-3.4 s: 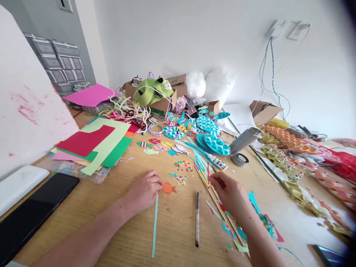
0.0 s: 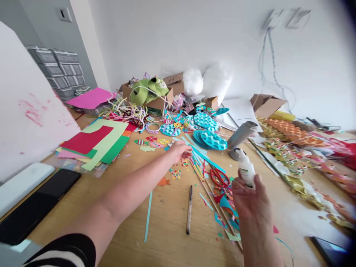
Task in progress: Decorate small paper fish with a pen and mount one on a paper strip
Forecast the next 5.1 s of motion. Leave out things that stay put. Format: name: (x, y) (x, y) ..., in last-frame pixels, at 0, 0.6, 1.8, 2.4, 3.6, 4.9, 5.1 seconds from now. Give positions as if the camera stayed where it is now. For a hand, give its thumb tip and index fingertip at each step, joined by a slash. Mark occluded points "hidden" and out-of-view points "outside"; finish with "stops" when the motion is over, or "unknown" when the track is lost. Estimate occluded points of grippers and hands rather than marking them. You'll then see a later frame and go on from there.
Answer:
white glue bottle: (246, 169) (192, 160) (171, 173) (169, 169) stops
long turquoise paper offcut: (206, 157) (196, 159) stops
left hand: (189, 143)/(188, 143) (157, 188)/(162, 184) (155, 195)/(160, 190) (155, 196)/(161, 190) (156, 195)/(161, 190) stops
right hand: (254, 174)/(249, 174) (198, 154)/(198, 157) (163, 176)/(169, 174) (161, 172)/(170, 173) stops

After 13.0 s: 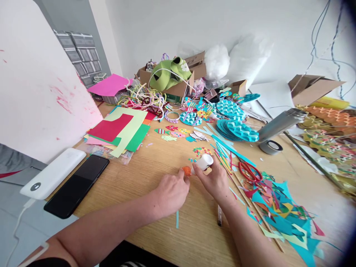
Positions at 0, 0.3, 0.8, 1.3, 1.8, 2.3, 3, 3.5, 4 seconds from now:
white glue bottle: (204, 162) (206, 162) (208, 160) (207, 160) (202, 161) (201, 163) (222, 159) (268, 145) (254, 153)
left hand: (180, 186)/(184, 183) (181, 186)/(185, 182) (181, 185)/(186, 181) (180, 185)/(186, 179) (181, 185)/(187, 178) (181, 184)/(186, 177) (180, 185)/(187, 177) (178, 183)/(185, 178) (184, 177)/(181, 180)
right hand: (194, 164)/(203, 166) (196, 164)/(205, 165) (197, 162)/(206, 164) (196, 161)/(205, 163) (193, 161)/(202, 164) (191, 164)/(199, 166) (207, 159)/(216, 159) (258, 147)/(267, 147) (248, 154)/(256, 153)

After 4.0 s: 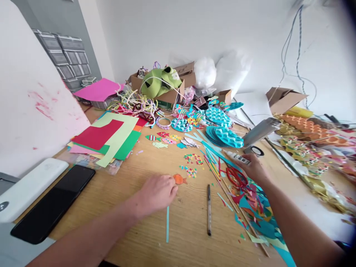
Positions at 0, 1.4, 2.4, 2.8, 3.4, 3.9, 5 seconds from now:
narrow pale blue paper strip: (168, 219) (165, 217) outside (177, 222) (171, 200) (197, 178) (203, 175)
left hand: (174, 185)/(172, 189) (166, 180)/(175, 177) (169, 179)/(175, 180) (184, 189)/(175, 204) (177, 176)/(178, 179) (175, 176)/(175, 174) (178, 179)/(178, 176)
right hand: (234, 160)/(241, 158) outside/(164, 224) (183, 266)/(173, 264) (185, 222)/(175, 217) (172, 188)/(175, 190) (194, 169)/(195, 172) (201, 166)/(200, 170)

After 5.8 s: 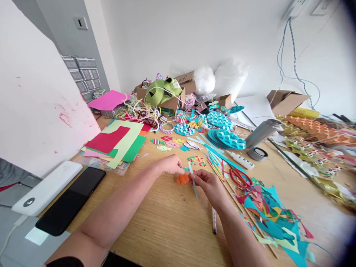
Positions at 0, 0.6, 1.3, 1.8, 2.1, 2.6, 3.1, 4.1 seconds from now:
orange paper fish: (184, 179) (194, 169) (190, 170) (187, 166) stops
narrow pale blue paper strip: (193, 179) (200, 171) (198, 172) (187, 184) stops
left hand: (182, 175)/(180, 174) (190, 169)/(191, 165) (190, 170)/(189, 168) (187, 166)/(186, 163) (187, 168)/(187, 164) stops
right hand: (190, 173)/(191, 179) (201, 167)/(200, 171) (197, 168)/(196, 173) (185, 175)/(184, 180) stops

